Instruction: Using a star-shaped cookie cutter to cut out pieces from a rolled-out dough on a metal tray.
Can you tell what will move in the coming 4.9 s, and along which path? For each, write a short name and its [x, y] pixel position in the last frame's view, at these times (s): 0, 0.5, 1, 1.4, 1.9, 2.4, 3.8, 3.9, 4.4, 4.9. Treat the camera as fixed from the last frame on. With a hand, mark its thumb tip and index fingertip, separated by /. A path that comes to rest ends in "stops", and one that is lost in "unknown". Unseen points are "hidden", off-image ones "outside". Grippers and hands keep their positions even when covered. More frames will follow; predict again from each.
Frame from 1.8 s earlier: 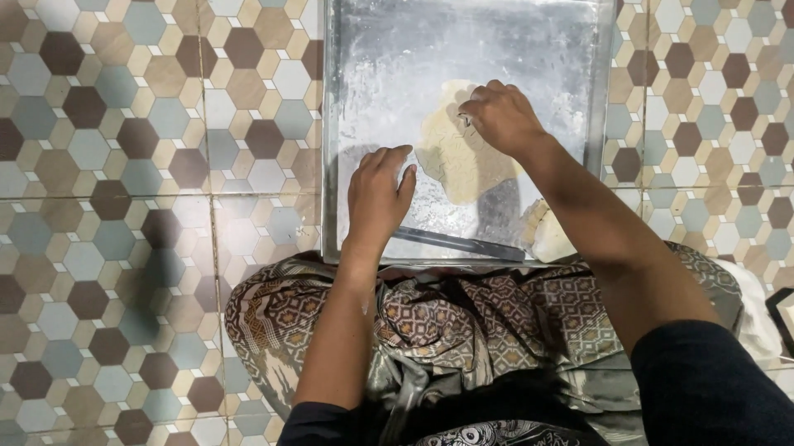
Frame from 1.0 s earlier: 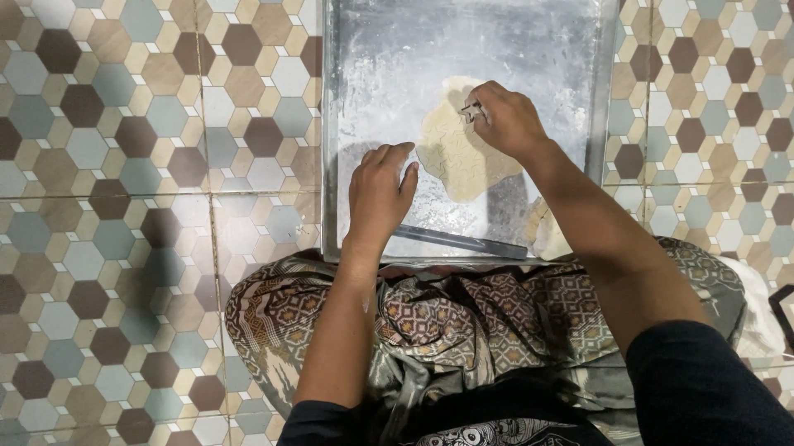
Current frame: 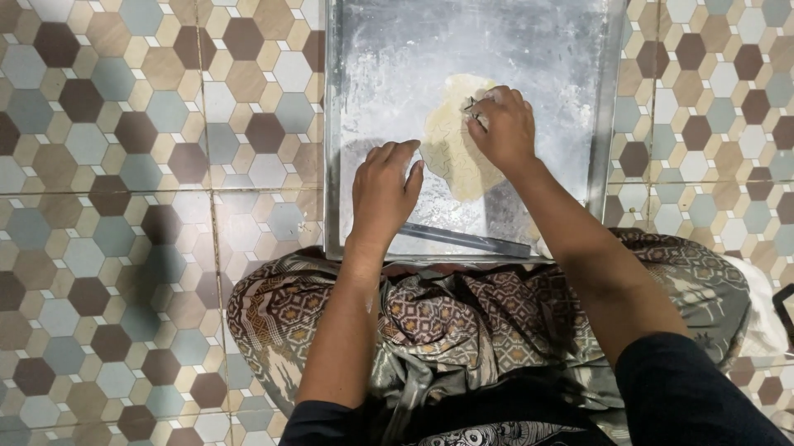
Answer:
star-shaped metal cookie cutter: [474, 108] [496, 95] [512, 117] [502, 102] [496, 102] [498, 100] stops
right hand: [472, 122]/[475, 114] [489, 99]/[495, 100] [503, 127]/[510, 120] [494, 113]/[501, 105] [519, 120]/[524, 104] [506, 111]/[510, 109] [517, 111]/[504, 83] [512, 110]/[501, 81] [510, 104]/[507, 88] [525, 99]/[511, 80]

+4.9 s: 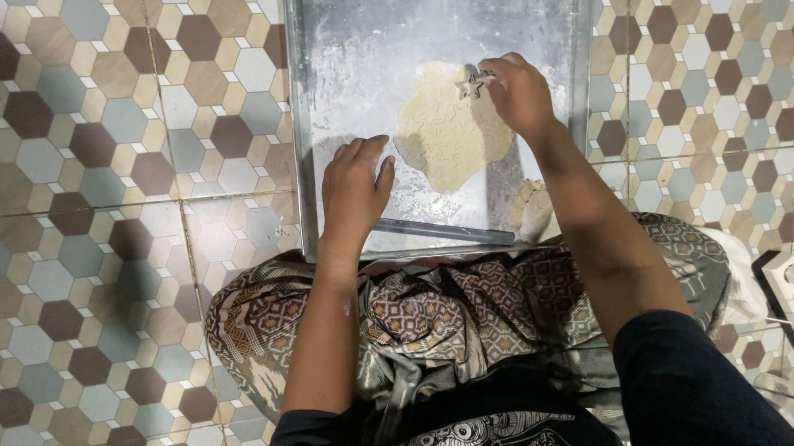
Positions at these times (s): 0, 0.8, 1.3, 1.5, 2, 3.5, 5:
right hand: [497, 87]/[482, 67] [483, 96]/[474, 72] [484, 93]/[474, 79] [482, 93]/[471, 80] [536, 76]/[522, 57] [475, 92]/[465, 83] [486, 90]/[472, 74]

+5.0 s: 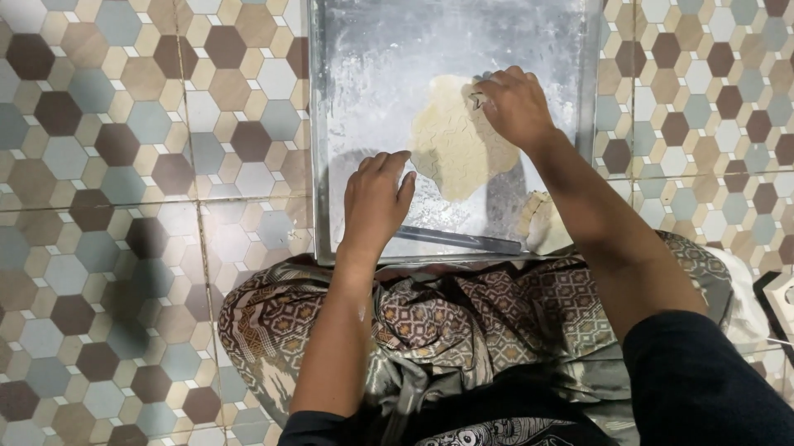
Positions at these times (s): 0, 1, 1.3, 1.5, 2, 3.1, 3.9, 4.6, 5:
star-shaped metal cookie cutter: [479, 99] [485, 103] [494, 83] [472, 90] [460, 84] stops
right hand: [492, 102]/[480, 86] [487, 109]/[483, 91] [496, 91]/[498, 73] [475, 100]/[474, 80] [470, 91]/[467, 73] [469, 90]/[454, 76] [507, 69]/[488, 50] [473, 100]/[464, 72] [470, 97]/[458, 80]

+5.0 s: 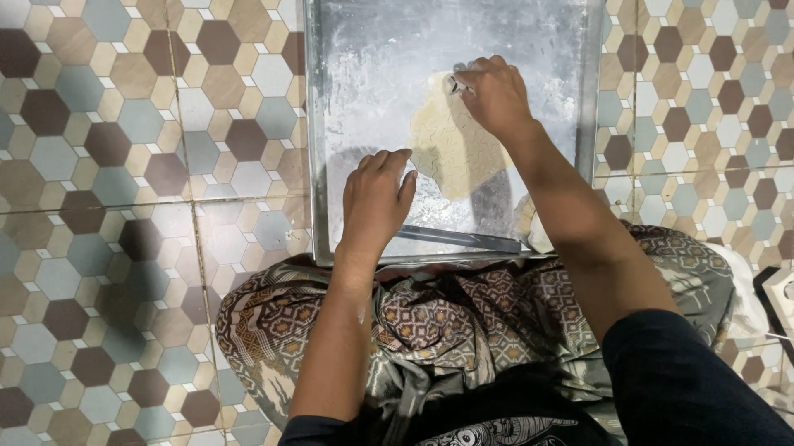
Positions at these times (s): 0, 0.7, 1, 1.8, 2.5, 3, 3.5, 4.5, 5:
star-shaped metal cookie cutter: [458, 84] [459, 85] [458, 83] [457, 89] [457, 83] [459, 85] [456, 91] [438, 94] [438, 94]
right hand: [470, 92]/[457, 75] [468, 88]/[455, 78] [466, 83]/[455, 75] [465, 91]/[456, 80] [466, 85]/[456, 77] [469, 91]/[463, 78] [458, 100]/[456, 84] [490, 81]/[473, 49] [474, 101]/[471, 79]

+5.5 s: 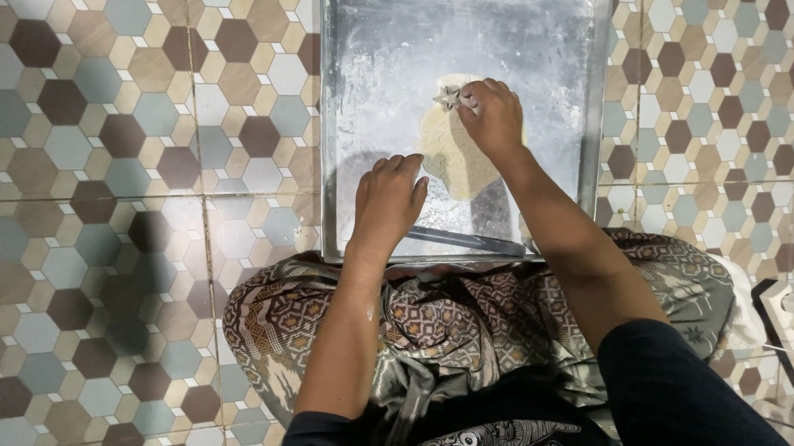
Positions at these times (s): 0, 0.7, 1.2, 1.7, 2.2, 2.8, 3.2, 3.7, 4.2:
star-shaped metal cookie cutter: [450, 98] [450, 100] [447, 100] [449, 101] [449, 100] [449, 100] [447, 101] [445, 97] [478, 77]
right hand: [464, 109]/[464, 97] [466, 108]/[452, 80] [459, 99]/[450, 93] [460, 97]/[456, 99] [458, 99]/[448, 94] [454, 95]/[445, 93] [458, 94]/[445, 93] [455, 96]/[443, 88] [482, 89]/[482, 66]

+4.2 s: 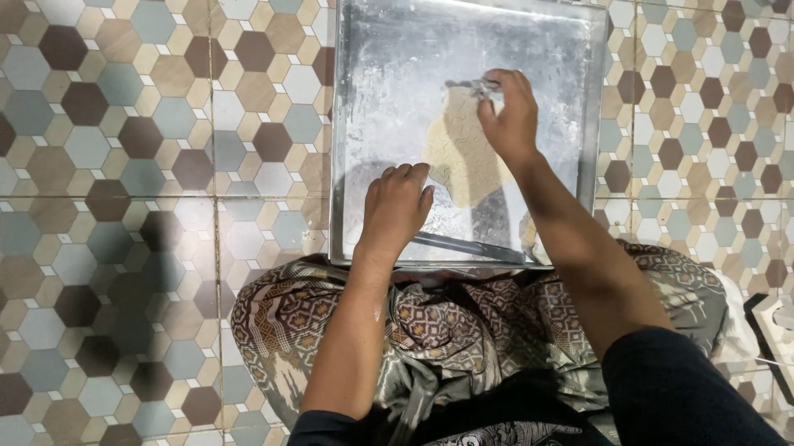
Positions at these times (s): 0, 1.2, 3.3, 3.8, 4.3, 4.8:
star-shaped metal cookie cutter: [484, 88] [505, 245] [509, 261] stops
thin dark rolling pin: [462, 247] [471, 268] [485, 281] stops
left hand: [425, 191]/[423, 171] [428, 262]/[426, 245] [452, 173]/[450, 152] [451, 115]/[451, 112] [449, 114]/[445, 104] [463, 126]/[462, 113]
right hand: [488, 100]/[488, 78] [511, 253]/[507, 237] unknown

